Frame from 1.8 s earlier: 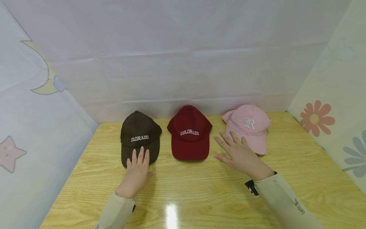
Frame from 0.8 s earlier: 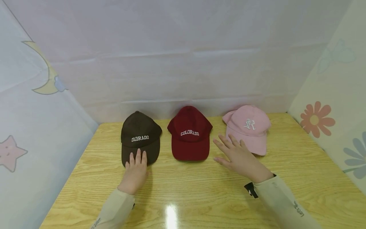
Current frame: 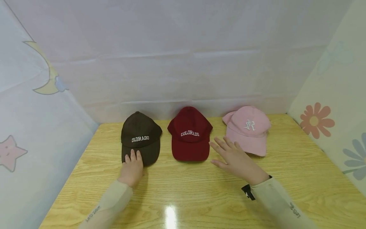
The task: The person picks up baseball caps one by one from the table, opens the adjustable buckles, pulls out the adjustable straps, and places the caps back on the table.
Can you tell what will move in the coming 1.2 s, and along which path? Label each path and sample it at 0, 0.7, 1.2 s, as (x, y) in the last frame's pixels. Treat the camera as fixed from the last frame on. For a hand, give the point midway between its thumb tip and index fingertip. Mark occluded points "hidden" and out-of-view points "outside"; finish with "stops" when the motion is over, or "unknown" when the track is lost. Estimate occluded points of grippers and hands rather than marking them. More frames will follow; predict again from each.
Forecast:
left hand: (144, 163) (142, 160) (138, 156)
right hand: (215, 152) (209, 154) (207, 156)

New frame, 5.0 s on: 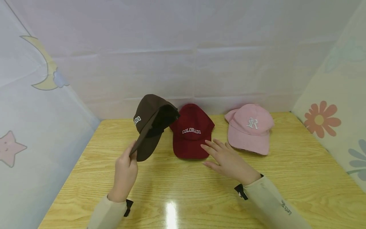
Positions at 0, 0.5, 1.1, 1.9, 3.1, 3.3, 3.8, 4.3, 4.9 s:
dark brown baseball cap: (154, 122) (157, 124) (166, 126) (174, 129) (182, 129) (183, 127) (184, 127) (185, 128) (189, 131)
left hand: (138, 147) (143, 148) (149, 153) (158, 161) (168, 163) (169, 159) (175, 158) (178, 161) (167, 155)
right hand: (206, 155) (204, 155) (203, 156) (201, 153) (198, 147) (202, 143) (206, 138) (213, 140) (220, 141)

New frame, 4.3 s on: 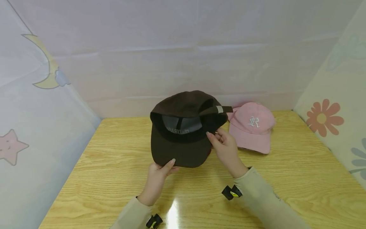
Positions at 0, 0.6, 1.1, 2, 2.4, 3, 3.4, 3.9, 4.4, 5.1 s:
dark brown baseball cap: (185, 126) (190, 129) (192, 130) (192, 130) (190, 131) (189, 135) (191, 136) (193, 138) (189, 146) (182, 149)
left hand: (179, 159) (168, 153) (162, 151) (182, 148) (192, 147) (196, 148) (183, 137) (176, 124) (179, 119) (184, 113)
right hand: (214, 138) (221, 139) (223, 140) (220, 139) (220, 140) (218, 140) (221, 138) (221, 140) (219, 145) (211, 138)

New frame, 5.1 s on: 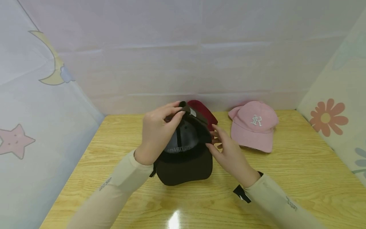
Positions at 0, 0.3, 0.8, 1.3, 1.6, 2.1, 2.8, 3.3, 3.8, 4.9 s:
dark brown baseball cap: (184, 146) (186, 145) (187, 145) (192, 146) (197, 146) (205, 143) (207, 142) (208, 147) (207, 150) (209, 151)
left hand: (187, 110) (188, 109) (190, 110) (188, 114) (189, 120) (193, 130) (200, 126) (205, 132) (205, 136) (197, 137)
right hand: (213, 136) (210, 130) (207, 121) (210, 116) (212, 114) (215, 110) (217, 111) (215, 115) (211, 119) (216, 118)

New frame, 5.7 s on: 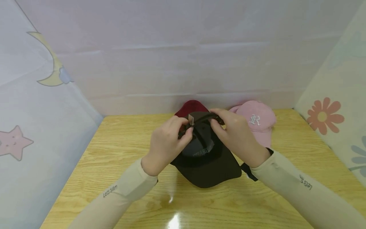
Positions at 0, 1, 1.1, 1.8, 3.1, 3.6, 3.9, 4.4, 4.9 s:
dark brown baseball cap: (202, 149) (198, 149) (196, 150) (198, 151) (197, 151) (199, 153) stops
left hand: (192, 127) (193, 120) (194, 121) (196, 123) (196, 123) (197, 124) stops
right hand: (215, 115) (206, 118) (207, 121) (211, 126) (210, 127) (213, 127) stops

